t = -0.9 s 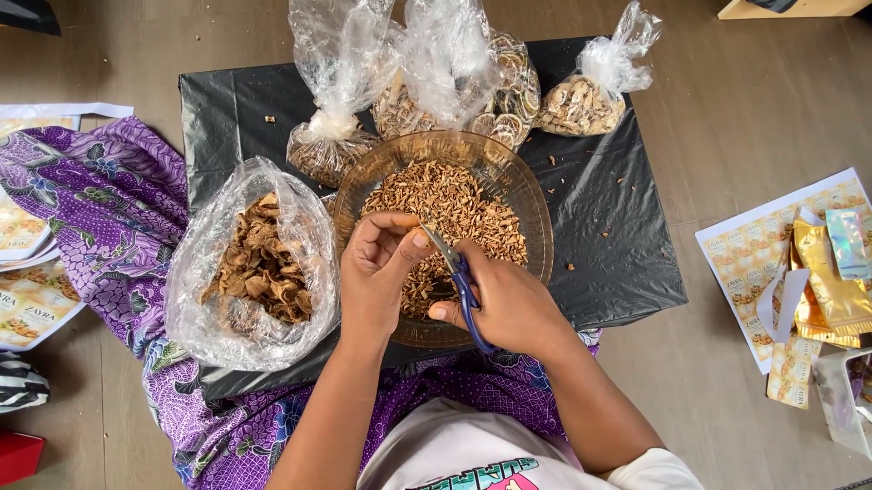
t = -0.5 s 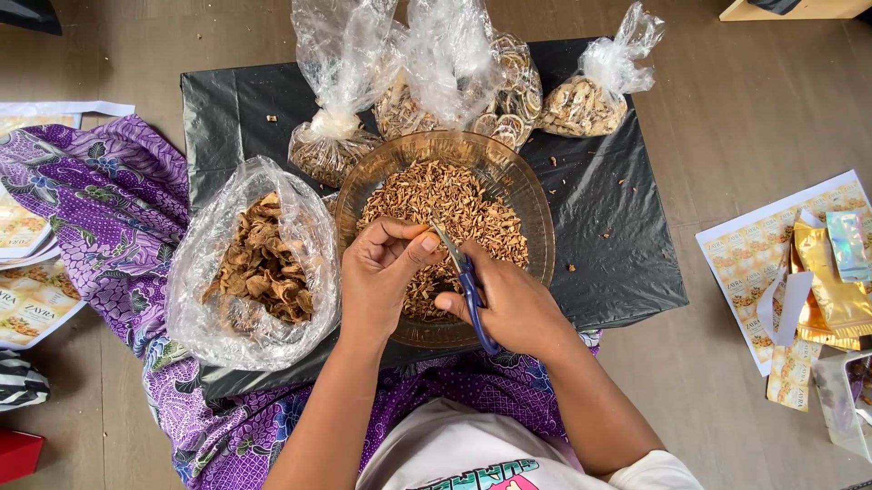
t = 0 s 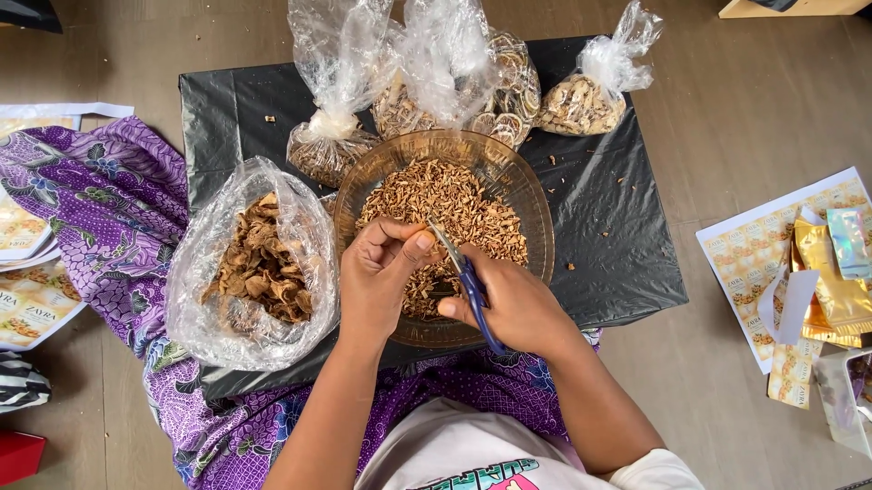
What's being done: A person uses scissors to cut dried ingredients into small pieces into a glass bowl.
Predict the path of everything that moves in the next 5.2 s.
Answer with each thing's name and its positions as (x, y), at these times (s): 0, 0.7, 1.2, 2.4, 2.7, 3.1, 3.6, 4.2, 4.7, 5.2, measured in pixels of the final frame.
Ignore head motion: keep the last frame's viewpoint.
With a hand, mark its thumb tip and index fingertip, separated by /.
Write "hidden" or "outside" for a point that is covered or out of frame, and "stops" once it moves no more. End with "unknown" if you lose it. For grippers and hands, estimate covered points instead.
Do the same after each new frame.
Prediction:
small dried brown slice: (429, 234) (421, 227) (413, 218) stops
left hand: (426, 236)/(421, 234) (420, 230)/(418, 230) (414, 223)/(412, 210) (408, 222)/(411, 218) (407, 222)/(412, 214) (408, 219)/(404, 218) (399, 214)/(398, 223) (407, 218)/(404, 228) (405, 215)/(403, 216) (400, 217)/(407, 210)
right hand: (442, 302)/(463, 258) (445, 289)/(459, 259) (439, 285)/(461, 253) (441, 284)/(460, 260) (432, 304)/(459, 262) (429, 308)/(458, 261) (437, 292)/(461, 260) (439, 292)/(462, 259) (442, 286)/(462, 262) (434, 306)/(457, 260)

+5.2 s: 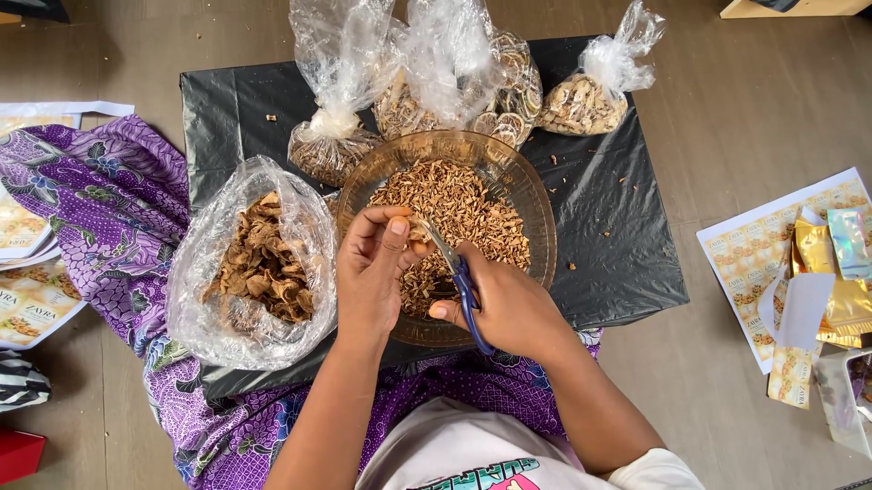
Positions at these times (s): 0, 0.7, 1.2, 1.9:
left hand: (400, 217)/(407, 210) (419, 226)/(423, 222) (413, 225)/(418, 218) (409, 226)/(417, 216)
right hand: (434, 307)/(457, 261) (441, 285)/(461, 259) (433, 308)/(458, 258) (437, 296)/(460, 258)

